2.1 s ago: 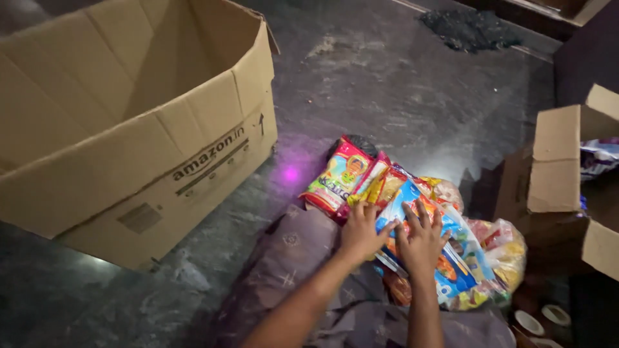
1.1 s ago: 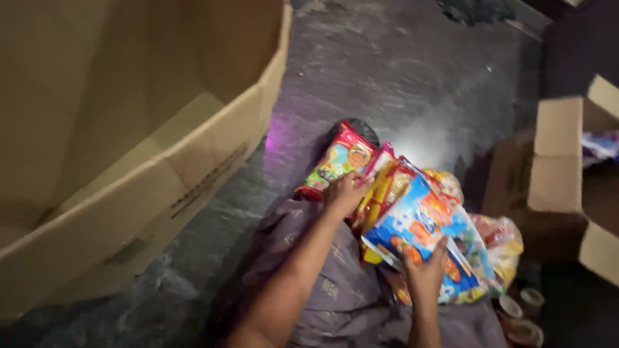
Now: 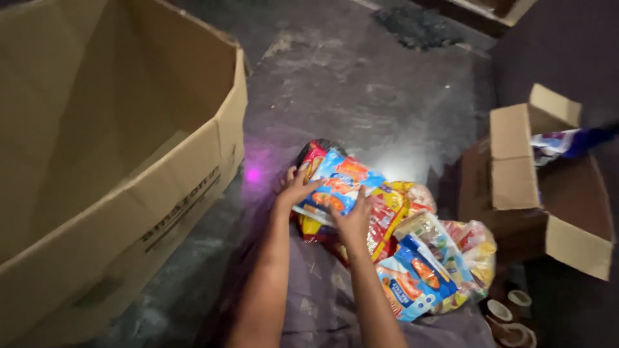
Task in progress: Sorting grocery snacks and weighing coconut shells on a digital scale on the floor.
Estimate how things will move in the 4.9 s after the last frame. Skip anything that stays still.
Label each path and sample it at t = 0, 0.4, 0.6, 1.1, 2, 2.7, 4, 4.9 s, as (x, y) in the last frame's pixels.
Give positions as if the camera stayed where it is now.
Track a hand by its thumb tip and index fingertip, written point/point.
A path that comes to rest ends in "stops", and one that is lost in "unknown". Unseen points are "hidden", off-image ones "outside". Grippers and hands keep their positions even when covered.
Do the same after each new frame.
blue sea salt packet: (339, 186) (331, 183) (328, 181) (263, 175) (138, 177) stops
red and yellow flour packet: (311, 220) (314, 225) (315, 223) (258, 222) (178, 185) stops
pink Kali flour packet: (311, 159) (309, 158) (308, 160) (231, 163) (214, 181) stops
red and yellow Immunity Booster packet: (385, 217) (385, 217) (385, 217) (385, 217) (348, 189) (340, 195) (306, 182) (306, 182)
blue sea salt packet: (414, 278) (414, 278) (414, 278) (414, 278) (414, 278) (414, 278) (406, 254) (397, 257)
pale blue printed pouch: (437, 246) (437, 246) (437, 246) (437, 246) (437, 246) (437, 246) (433, 215) (414, 218)
left hand: (324, 180)/(305, 161) (307, 170)/(305, 170) (303, 175)/(298, 172) (226, 186)/(226, 183) (352, 197)/(324, 173) (341, 188)/(326, 188) (403, 242)/(395, 198) (395, 255)/(388, 205)
right hand: (329, 203)/(367, 184) (323, 203)/(360, 181) (320, 199)/(355, 175) (263, 195)/(289, 167) (341, 211)/(355, 201) (340, 211)/(365, 193) (423, 251)/(447, 236) (405, 275)/(437, 245)

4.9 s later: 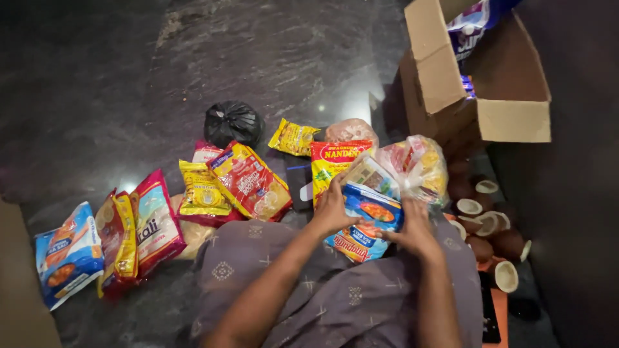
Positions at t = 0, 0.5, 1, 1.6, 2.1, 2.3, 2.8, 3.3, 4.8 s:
blue sea salt packet: (366, 222) (363, 207) (207, 205) (214, 232) stops
pale blue printed pouch: (369, 178) (369, 168) (213, 145) (174, 141) stops
red Nandini chilli powder packet: (337, 162) (337, 162) (337, 162) (339, 180) (348, 171) (350, 168) (298, 143) (191, 192) (213, 182)
plain yellow packet: hidden hidden (350, 188) (359, 192) (341, 189) (342, 182) (287, 169) (188, 174) (194, 160)
knotted clear bag of beige grain: hidden hidden hidden hidden hidden hidden (339, 211) (339, 211) (357, 204)
left hand: (364, 221)/(341, 173) (350, 196)/(330, 162) (209, 164)/(183, 145) (355, 194)/(322, 165) (347, 176)/(314, 159) (345, 175)/(314, 158) (290, 155)/(258, 137) (232, 182)/(199, 161) (360, 196)/(340, 193)
right hand: (380, 235)/(403, 194) (374, 205)/(395, 183) (240, 181)/(244, 160) (364, 203)/(376, 182) (347, 198)/(355, 181) (349, 190)/(361, 171) (332, 182)/(328, 160) (239, 216)/(239, 191) (359, 218)/(367, 203)

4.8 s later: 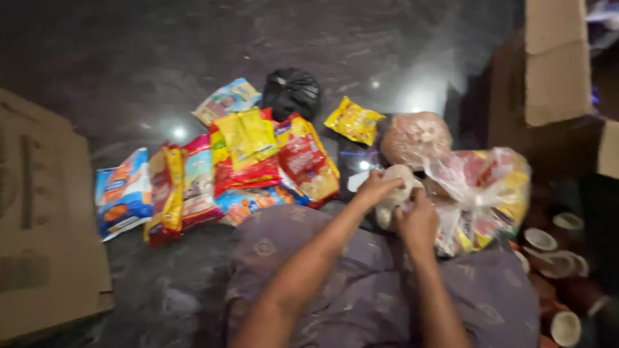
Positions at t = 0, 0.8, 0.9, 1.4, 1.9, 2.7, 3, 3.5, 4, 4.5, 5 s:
small yellow printed packet: (354, 121) (354, 121) (354, 121) (354, 121) (354, 121) (354, 121) (354, 121) (354, 121) (354, 121) (354, 121) (325, 112)
knotted clear bag of beige grain: (397, 193) (196, 161) stops
round clear bag of peanuts: (416, 140) (416, 140) (416, 140) (416, 140) (416, 140) (416, 140) (416, 140) (416, 140) (416, 140) (407, 134) (403, 139)
clear bag of colourful packets: (477, 198) (477, 198) (477, 198) (477, 198) (471, 193) (474, 183) (476, 187) (494, 186) (490, 184) (496, 183) (496, 183)
left hand: (400, 184)/(379, 177) (258, 144)/(226, 126) (263, 145)/(231, 127) (416, 184)/(400, 147) (385, 154)/(390, 139) (380, 152)/(392, 142) (380, 152)/(393, 143) (371, 151)/(385, 142) (380, 162)/(387, 150) (382, 153)/(375, 127) (344, 133)/(303, 120)
right hand: (396, 208)/(409, 194) (236, 165)/(235, 155) (246, 169)/(240, 159) (388, 201)/(386, 178) (478, 191)/(483, 175) (427, 187)/(449, 170) (418, 194)/(431, 170) (452, 196)/(450, 178) (439, 182)/(442, 170) (405, 160)/(443, 129) (407, 168)/(437, 132)

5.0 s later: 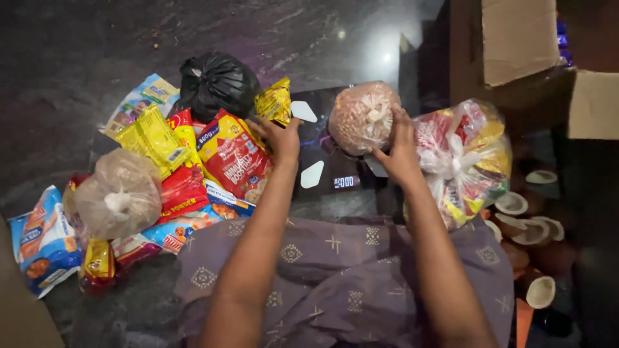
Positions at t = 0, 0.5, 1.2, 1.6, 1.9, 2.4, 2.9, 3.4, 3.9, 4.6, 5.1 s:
round clear bag of peanuts: (365, 118) (364, 133) stops
clear bag of colourful packets: (459, 161) (459, 161) (459, 161) (459, 161) (452, 149) (469, 151) (346, 167) (73, 276) (73, 281) (110, 249) (115, 257)
black glass digital scale: (339, 142) (347, 145) (347, 143) (340, 147) (342, 160) stops
left hand: (302, 120)/(255, 114) (308, 131)/(260, 115) (333, 143)/(287, 124) (318, 135)/(270, 117) (402, 180)/(386, 153) (450, 185)/(425, 156) (344, 180)/(338, 164) (135, 242)/(117, 246) (146, 239)/(137, 246) (173, 218)/(144, 225) (199, 224)/(161, 228)
right hand: (373, 150)/(398, 106) (390, 157)/(418, 106) (402, 149)/(407, 127) (404, 157)/(413, 136) (461, 154)/(510, 139) (480, 146)/(514, 125) (388, 168)/(397, 119) (170, 217)/(155, 199) (163, 238)/(140, 231) (206, 231)/(189, 199) (244, 218)/(246, 180)

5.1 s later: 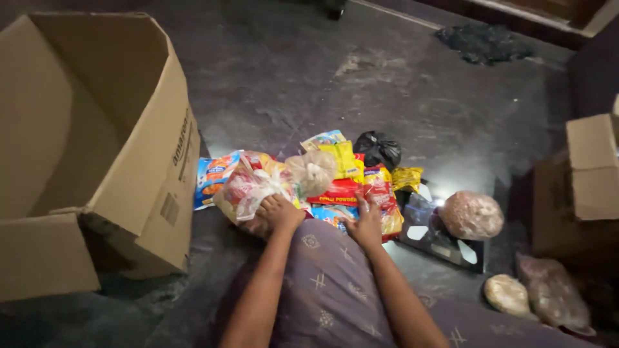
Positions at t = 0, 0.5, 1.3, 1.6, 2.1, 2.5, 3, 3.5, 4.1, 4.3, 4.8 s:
round clear bag of peanuts: (471, 215) (471, 215) (471, 215) (471, 215) (471, 215) (471, 215) (471, 215) (428, 218) (357, 164) (327, 156) (321, 156)
clear bag of colourful packets: (254, 192) (238, 180) stops
black glass digital scale: (443, 224) (443, 224) (443, 224) (417, 206) (406, 213) (405, 216) (413, 221) (416, 225) stops
left hand: (301, 208)/(273, 197) (374, 221)/(375, 204) (374, 226)/(380, 209) (374, 229)/(380, 208) (359, 222)/(355, 219) (359, 223)/(353, 224) (368, 226)/(368, 218) (409, 228)/(386, 206) (351, 191)/(324, 164) (331, 178)/(316, 155) (350, 189)/(345, 160)
right hand: (340, 219)/(359, 192) (367, 227)/(379, 206) (464, 234)/(470, 230) (439, 236)/(452, 233) (430, 248)/(449, 237) (430, 255)/(445, 240) (444, 246)/(454, 235) (424, 235)/(445, 217) (365, 187)/(377, 163) (336, 178)/(336, 158) (419, 226)/(415, 212)

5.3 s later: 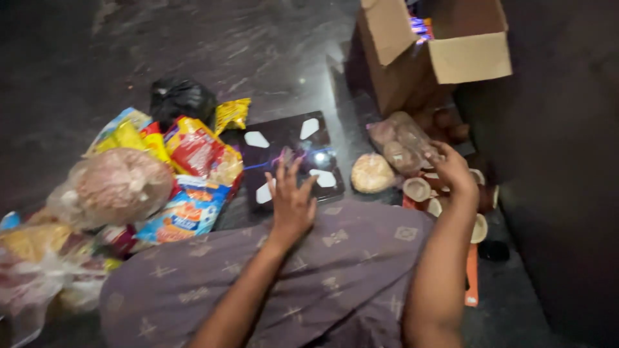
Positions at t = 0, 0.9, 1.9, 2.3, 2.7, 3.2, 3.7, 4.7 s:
clear bag of potatoes: (402, 142) (395, 152) (49, 256) (62, 253) (77, 259) stops
small clear bag of pale grain: (372, 173) (372, 173) (372, 173) (372, 173) (372, 173) (372, 173) (374, 161) (253, 190)
left hand: (315, 198)/(316, 173) (389, 141)/(380, 137) (38, 273)/outside (102, 232)/(57, 232) (234, 195)/(198, 168) (351, 196)/(356, 175) (372, 164)/(374, 157) (243, 193)/(243, 183)
right hand: (425, 157)/(430, 145) (400, 142)/(413, 147) (96, 261)/(105, 220) (114, 242)/(94, 228) (263, 197)/(246, 181) (377, 170)/(382, 147) (401, 150)/(409, 135) (353, 176)/(349, 158)

